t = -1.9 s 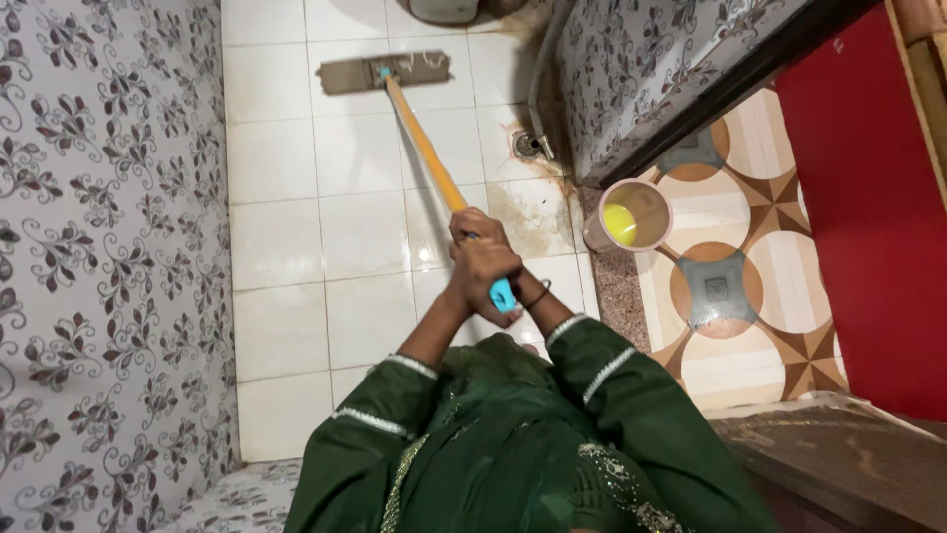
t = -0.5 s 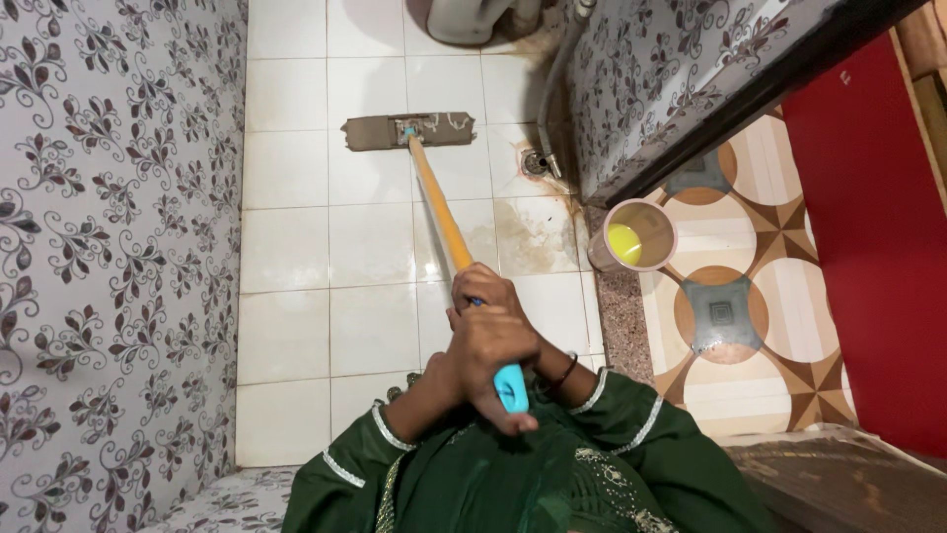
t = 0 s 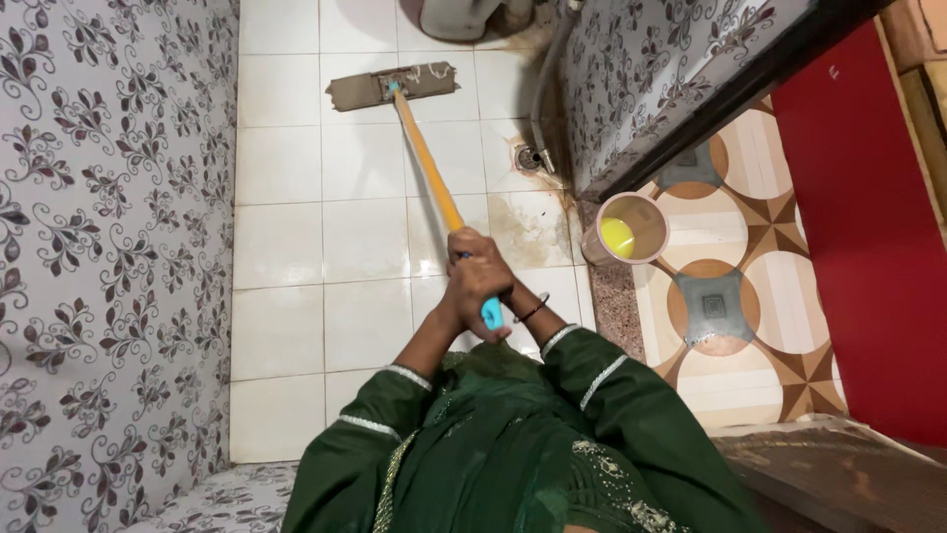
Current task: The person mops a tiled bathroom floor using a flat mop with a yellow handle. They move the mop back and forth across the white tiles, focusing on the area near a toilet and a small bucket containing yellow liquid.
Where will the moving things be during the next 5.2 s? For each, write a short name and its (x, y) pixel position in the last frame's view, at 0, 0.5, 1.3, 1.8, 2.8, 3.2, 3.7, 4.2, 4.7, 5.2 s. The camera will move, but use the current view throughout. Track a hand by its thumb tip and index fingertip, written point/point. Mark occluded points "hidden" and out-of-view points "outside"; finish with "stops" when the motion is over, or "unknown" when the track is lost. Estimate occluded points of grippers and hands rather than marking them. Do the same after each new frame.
flat mop with yellow handle: (425, 160) (439, 192) (437, 192) (425, 156) (433, 167) (431, 177) (428, 145) (433, 161) stops
left hand: (513, 331)/(497, 300) (543, 410)/(521, 349) (540, 403)/(517, 348) (509, 338)/(495, 307) (513, 345)/(497, 311) (510, 363)/(510, 328) (493, 298)/(484, 268) (512, 340)/(496, 310) (512, 318)/(500, 296) (482, 318)/(477, 296)
right hand: (448, 267)/(460, 261) (458, 297)/(474, 295) (453, 294)/(474, 296) (448, 272)/(459, 268) (452, 279)/(461, 274) (438, 275)/(455, 275) (449, 247)/(457, 246) (445, 263)/(461, 261) (461, 262)/(467, 259) (429, 255)/(445, 251)

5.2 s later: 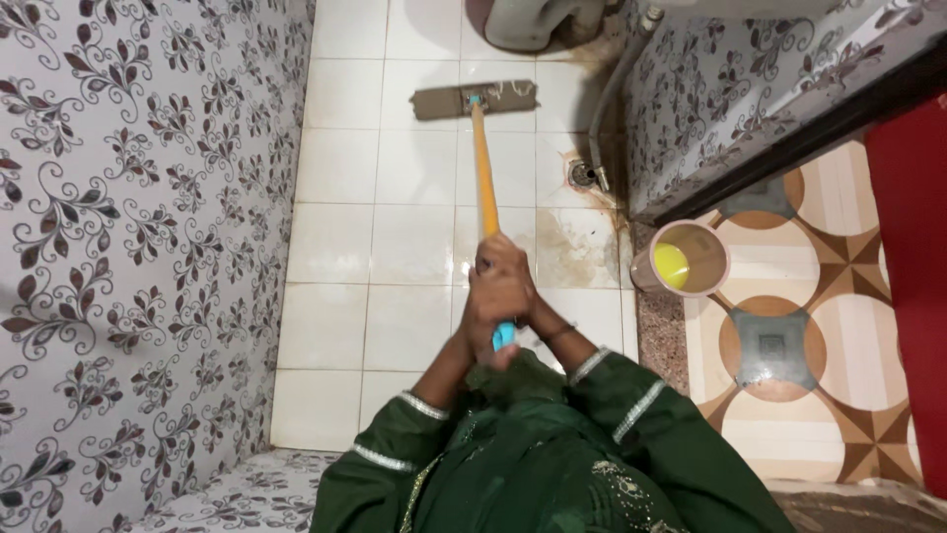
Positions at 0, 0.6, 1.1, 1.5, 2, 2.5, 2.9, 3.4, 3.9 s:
flat mop with yellow handle: (484, 172) (488, 186) (494, 153) (493, 184) (494, 150) (499, 191) (499, 167) (504, 198) (497, 163)
left hand: (522, 346)/(519, 322) (507, 382)/(509, 356) (529, 320)/(524, 311) (537, 381)/(532, 371) (523, 309)/(520, 304) (529, 397)/(524, 387) (523, 328)/(519, 322) (540, 392)/(526, 377) (504, 333)/(502, 314)
right hand: (473, 271)/(490, 268) (472, 289)/(487, 288) (493, 267)/(502, 259) (490, 297)/(501, 291) (489, 261)/(498, 253) (485, 306)/(498, 303) (489, 278)/(499, 269) (489, 302)/(498, 299) (476, 284)/(485, 276)

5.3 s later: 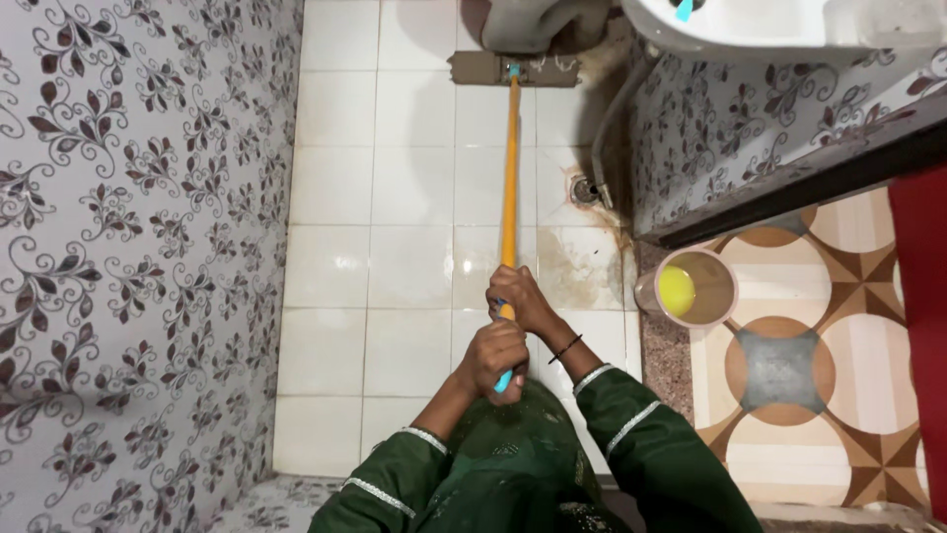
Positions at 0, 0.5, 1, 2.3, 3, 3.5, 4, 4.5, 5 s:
flat mop with yellow handle: (512, 172) (478, 222) (438, 216) (442, 232) (474, 206) (477, 192) (470, 220) (480, 194) (454, 223)
left hand: (515, 378)/(509, 367) (483, 461)/(463, 437) (390, 396)/(389, 386) (405, 443)/(408, 426) (444, 400)/(449, 395) (456, 380)/(456, 372) (465, 435)/(450, 426) (473, 384)/(465, 374) (426, 440)/(413, 426)
right hand: (491, 312)/(500, 308) (452, 349)/(464, 343) (400, 330)/(408, 324) (415, 345)/(427, 344) (437, 326)/(452, 322) (448, 304)/(460, 303) (447, 357)/(462, 345) (450, 315)/(467, 307) (420, 338)/(439, 336)

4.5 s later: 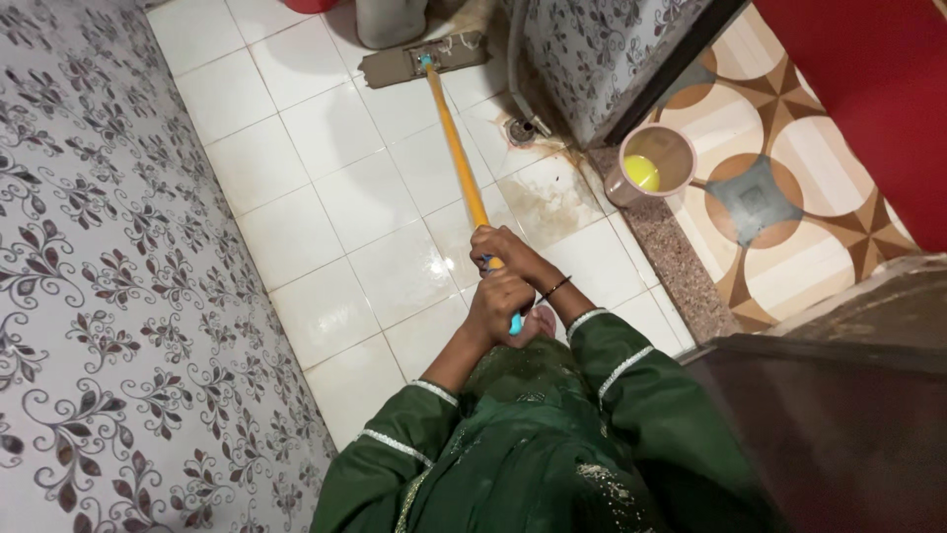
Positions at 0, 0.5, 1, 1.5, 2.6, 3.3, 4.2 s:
flat mop with yellow handle: (454, 147) (450, 175) (452, 163) (454, 164) (454, 153) (457, 165) (451, 165)
left hand: (535, 312)/(524, 307) (531, 362)/(513, 356) (530, 337)/(522, 331) (528, 338)/(517, 331) (517, 332)/(502, 300) (527, 369)/(514, 320) (532, 363)/(519, 317)
right hand: (477, 275)/(488, 261) (464, 303)/(480, 293) (471, 293)/(481, 281) (467, 285)/(480, 277) (465, 264)/(473, 260) (467, 275)/(479, 269) (473, 278)/(487, 271)

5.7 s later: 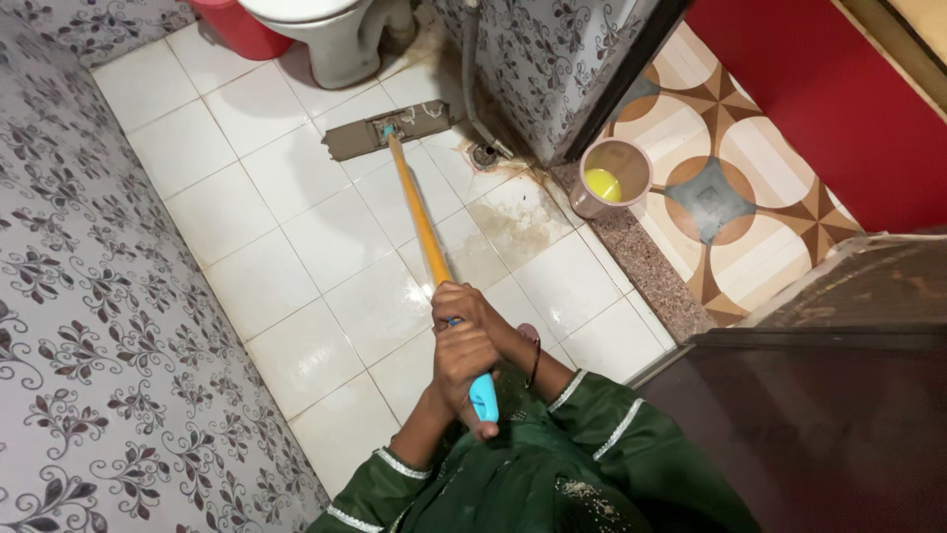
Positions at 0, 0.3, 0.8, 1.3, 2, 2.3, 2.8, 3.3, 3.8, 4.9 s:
flat mop with yellow handle: (416, 210) (413, 185) (423, 210) (416, 192) (410, 194) (416, 203) (414, 190) (420, 204) (422, 188) (426, 202)
left hand: (505, 407)/(484, 368) (502, 360)/(484, 329) (508, 422)/(488, 372) (502, 372)/(484, 337) (480, 366)/(468, 334) (500, 380)/(482, 346) (498, 365)/(485, 328) (504, 396)/(487, 354) (506, 367)/(490, 333) (525, 385)/(504, 343)
right hand: (438, 329)/(449, 325) (443, 297)/(452, 293) (442, 327)/(454, 323) (443, 304)/(451, 299) (429, 295)/(438, 290) (444, 310)/(450, 306) (445, 292)/(448, 290) (448, 314)/(450, 309) (453, 301)/(459, 297) (454, 309)/(459, 303)

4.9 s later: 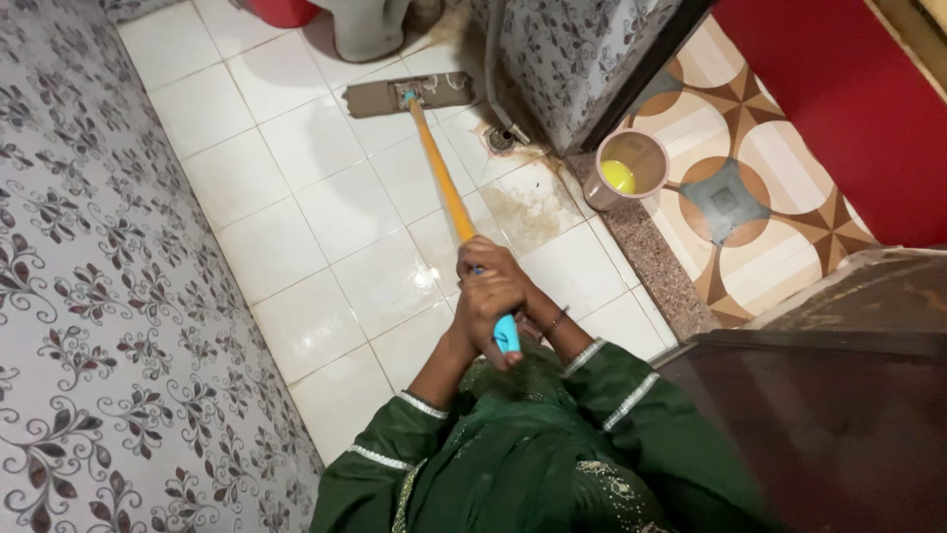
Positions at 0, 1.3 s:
left hand: (528, 355)/(509, 315) (526, 323)/(508, 300)

